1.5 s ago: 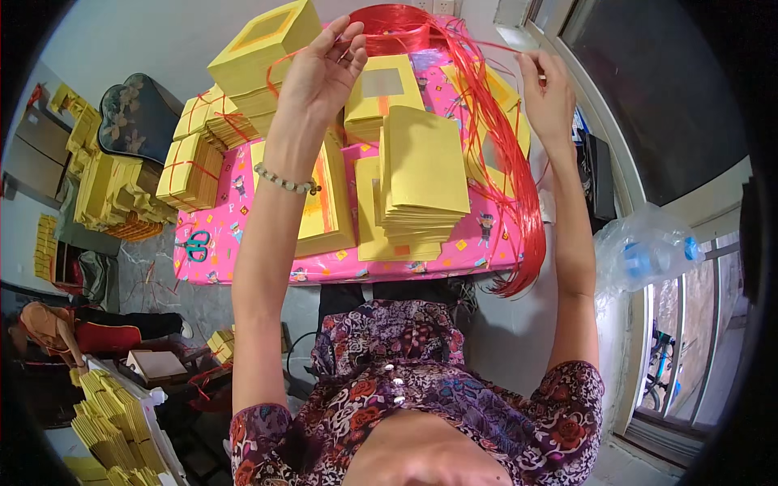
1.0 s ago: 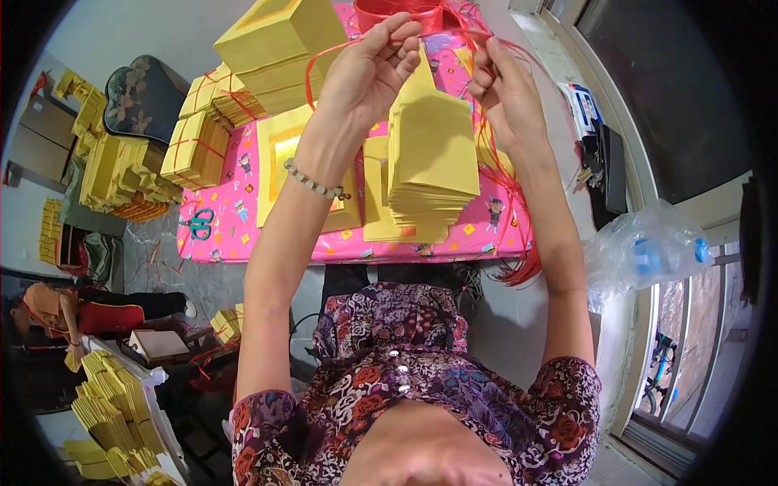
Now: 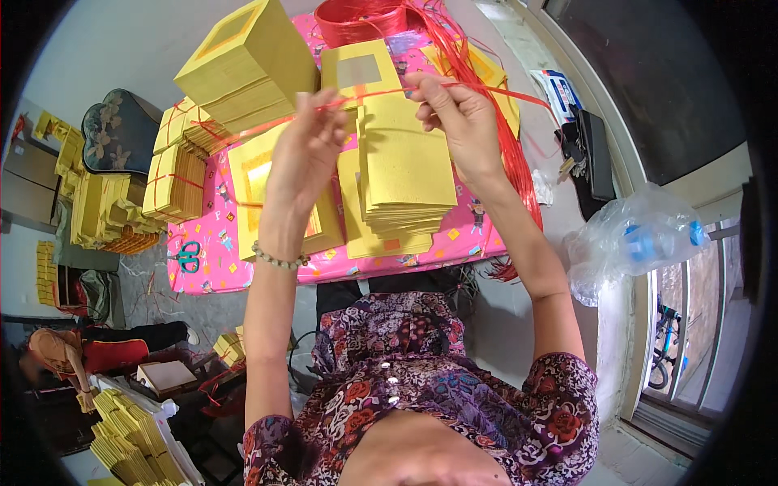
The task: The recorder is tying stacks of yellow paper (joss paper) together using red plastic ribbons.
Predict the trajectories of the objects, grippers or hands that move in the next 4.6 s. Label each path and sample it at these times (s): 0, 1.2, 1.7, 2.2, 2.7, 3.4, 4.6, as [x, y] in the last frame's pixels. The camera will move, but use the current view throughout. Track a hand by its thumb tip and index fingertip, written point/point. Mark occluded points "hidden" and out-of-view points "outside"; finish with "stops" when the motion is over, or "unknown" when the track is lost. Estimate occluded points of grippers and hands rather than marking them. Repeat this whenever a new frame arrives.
stack of folded yellow joss paper: [407, 158] [405, 166] [404, 167] [400, 168] [398, 174] [382, 194] [406, 165]
red plastic ribbon strand: [377, 94] [400, 152] [401, 153] [397, 151] [398, 169] [389, 242] [314, 105]
left hand: [306, 99]/[334, 90] [344, 157]/[356, 171] [359, 177]/[374, 178] [374, 177]/[380, 180] [369, 181]/[381, 182] [342, 159]/[359, 148] [329, 106]/[348, 99]
right hand: [429, 80]/[407, 79] [452, 155]/[443, 164] [439, 166]/[433, 176] [440, 164]/[432, 172] [442, 173]/[429, 181] [449, 140]/[439, 145] [425, 71]/[424, 77]

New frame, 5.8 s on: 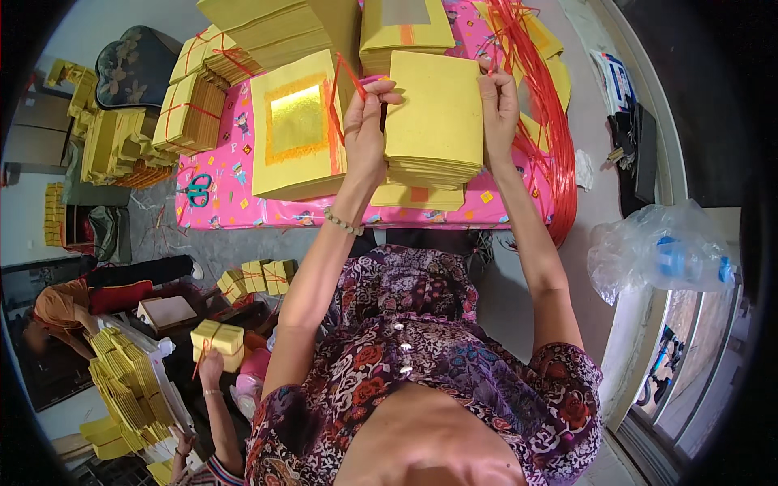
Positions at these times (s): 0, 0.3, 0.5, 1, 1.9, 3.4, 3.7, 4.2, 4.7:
red plastic ribbon strand: [357, 85] [349, 97] [350, 93] [354, 84] [406, 82] [408, 63] [425, 55] [454, 70] [445, 87]
left hand: [371, 92]/[390, 86] [361, 93]/[380, 85] [359, 92]/[377, 83] [360, 85]/[381, 78] [427, 75]/[443, 79] [466, 96]/[468, 97] [470, 81]/[470, 105] [463, 80]/[465, 97] [414, 67]/[435, 61]
right hand: [481, 79]/[480, 80] [493, 83]/[485, 85] [498, 87]/[487, 89] [500, 77]/[497, 78] [477, 75]/[477, 75] [436, 65]/[431, 57] [458, 65]/[448, 56] [478, 62]/[475, 61] [491, 81]/[482, 74]

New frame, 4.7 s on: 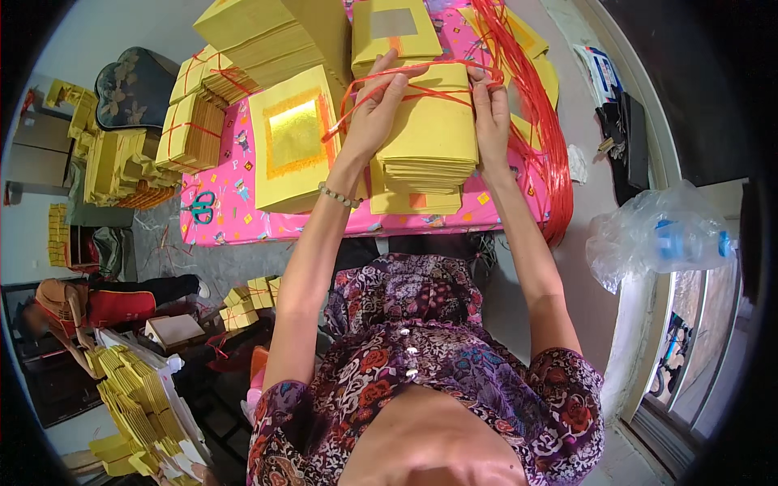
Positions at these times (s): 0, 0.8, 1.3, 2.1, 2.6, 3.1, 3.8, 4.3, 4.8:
left hand: [404, 76]/[424, 69] [408, 85]/[424, 78] [393, 84]/[414, 82] [378, 86]/[399, 85] [359, 95]/[380, 100] [358, 75]/[377, 85] [380, 64]/[388, 84] [422, 102]/[415, 97] [422, 98]/[420, 93]
right hand: [479, 84]/[471, 78] [480, 90]/[474, 86] [485, 96]/[472, 86] [498, 106]/[492, 106] [495, 116]/[487, 121] [488, 120]/[486, 119] [519, 104]/[507, 106] [542, 82]/[527, 95] [568, 151]/[551, 118]

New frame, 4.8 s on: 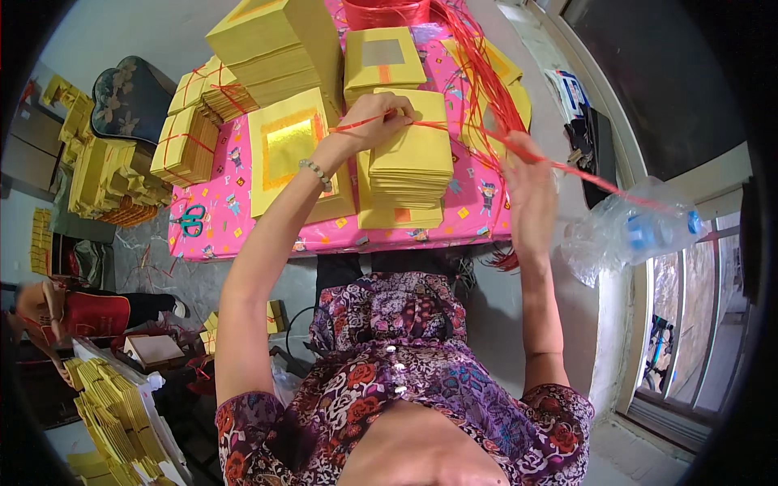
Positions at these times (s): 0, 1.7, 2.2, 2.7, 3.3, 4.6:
stack of folded yellow joss paper: [411, 146] [411, 146] [411, 146] [411, 146] [411, 146] [435, 165]
red plastic ribbon strand: [425, 124] [412, 132] [418, 138] [417, 131] [419, 138] [440, 161]
left hand: [410, 121]/[408, 118] [413, 78]/[416, 80] [423, 97]/[420, 97] [416, 98]/[412, 97] [416, 102]/[411, 112] [374, 142]/[384, 136]
right hand: [540, 161]/[524, 135] [421, 201]/[421, 195] [425, 203]/[424, 201] [430, 215]/[421, 216] [419, 215]/[409, 213] [487, 172]/[479, 174]

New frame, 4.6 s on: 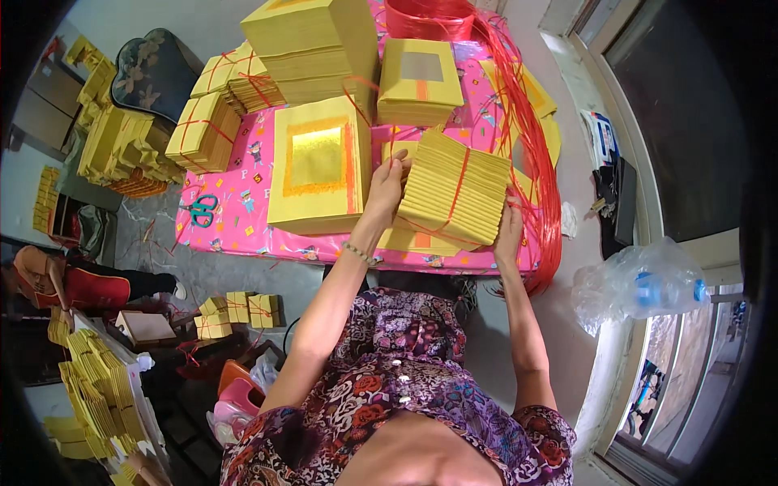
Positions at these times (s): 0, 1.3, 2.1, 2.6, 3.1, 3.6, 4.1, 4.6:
red plastic ribbon strand: [459, 185] [456, 181] [416, 182] [418, 184] [415, 191] [471, 193] [488, 161] [489, 155]
left hand: [395, 158]/[405, 153] [391, 167]/[401, 144] [406, 134]/[413, 150] [424, 134]/[420, 142] [417, 130]/[415, 136] [463, 124]/[471, 136] [479, 183]/[478, 171] [497, 158]/[491, 186]
right hand: [504, 202]/[496, 201] [524, 173]/[514, 173] [427, 187]/[423, 181] [409, 193]/[417, 181] [411, 199]/[409, 180] [440, 187]/[440, 186] [473, 133]/[473, 143] [508, 161]/[509, 153]

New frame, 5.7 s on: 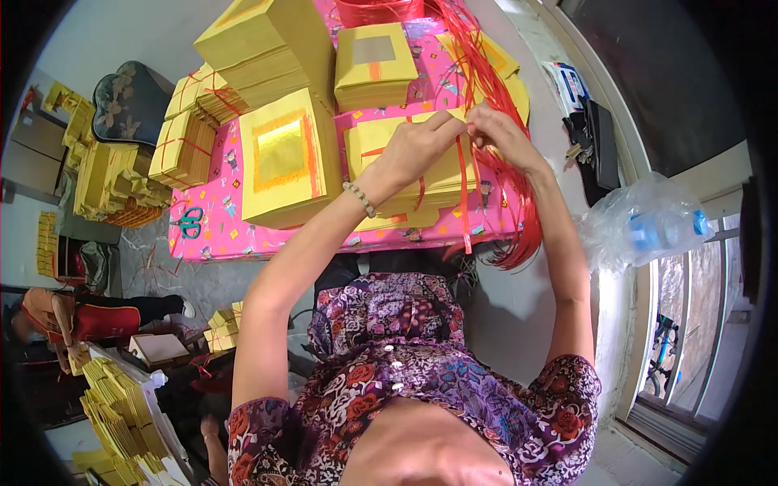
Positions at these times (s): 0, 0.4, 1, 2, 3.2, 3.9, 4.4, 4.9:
red plastic ribbon strand: [462, 134] [464, 137] [459, 145] [463, 150] stops
left hand: [450, 137]/[458, 130] [452, 144]/[455, 134] [435, 146]/[436, 144] [457, 127]/[447, 133] [469, 137]/[460, 138] [461, 145]/[462, 143] [459, 143]/[465, 140] [458, 142]/[472, 132]
right hand: [470, 123]/[471, 138] [495, 134]/[514, 143] [521, 121]/[514, 137] [501, 114]/[498, 131] [477, 91]/[480, 89] [472, 146]/[468, 130] [465, 144]/[463, 145] [470, 140]/[459, 134]

